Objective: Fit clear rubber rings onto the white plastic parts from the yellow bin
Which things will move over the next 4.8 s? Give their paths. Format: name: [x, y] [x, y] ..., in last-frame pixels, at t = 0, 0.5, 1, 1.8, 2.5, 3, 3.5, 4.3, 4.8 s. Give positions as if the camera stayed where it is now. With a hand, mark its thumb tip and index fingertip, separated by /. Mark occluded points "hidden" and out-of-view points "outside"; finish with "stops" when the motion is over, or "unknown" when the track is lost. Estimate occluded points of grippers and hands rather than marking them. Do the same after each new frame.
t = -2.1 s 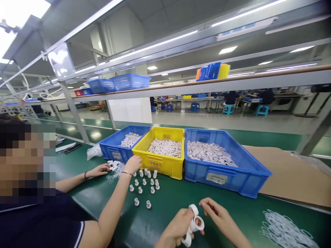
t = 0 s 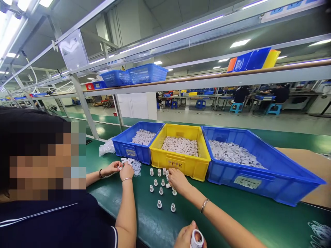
bunch of white plastic collars: [197, 240] [194, 240] [197, 241] outside outside outside outside [204, 245] [204, 239]
white plastic collar: hidden [168, 172] [208, 201] [220, 224] [232, 224] [247, 222] stops
white plastic flanged fitting: [169, 185] [184, 195] [206, 211] [220, 234] [233, 221] [249, 219] stops
white plastic collar: hidden hidden hidden hidden [205, 231] [206, 232] [210, 234] [211, 208] [169, 170]
left hand: [192, 219]/[198, 239] [192, 218]/[197, 239] [192, 211]/[201, 225] [211, 226]/[221, 243] [201, 216]/[213, 229] [201, 217]/[210, 233] [202, 218]/[207, 234] [202, 217]/[208, 229] unknown
right hand: [169, 181]/[170, 179] [168, 177]/[169, 175] [206, 206]/[203, 206] [224, 227]/[221, 234] [233, 226]/[235, 228] [249, 217]/[251, 223] [220, 239]/[219, 239] [212, 207]/[208, 207] [166, 171]/[166, 166]

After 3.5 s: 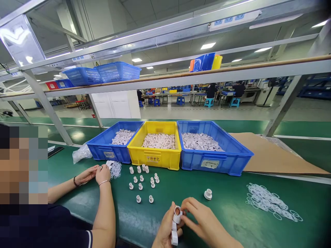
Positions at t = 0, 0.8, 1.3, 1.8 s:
bunch of white plastic collars: [175, 229] [175, 223] [175, 219] [175, 215]
white plastic collar: [178, 212] [178, 191] [146, 165] [176, 164]
white plastic flanged fitting: [147, 169] [147, 169] [146, 169] [174, 167]
right hand: [184, 214]/[184, 214] [178, 190]/[176, 190] [143, 167]/[143, 162] [177, 165]/[177, 167]

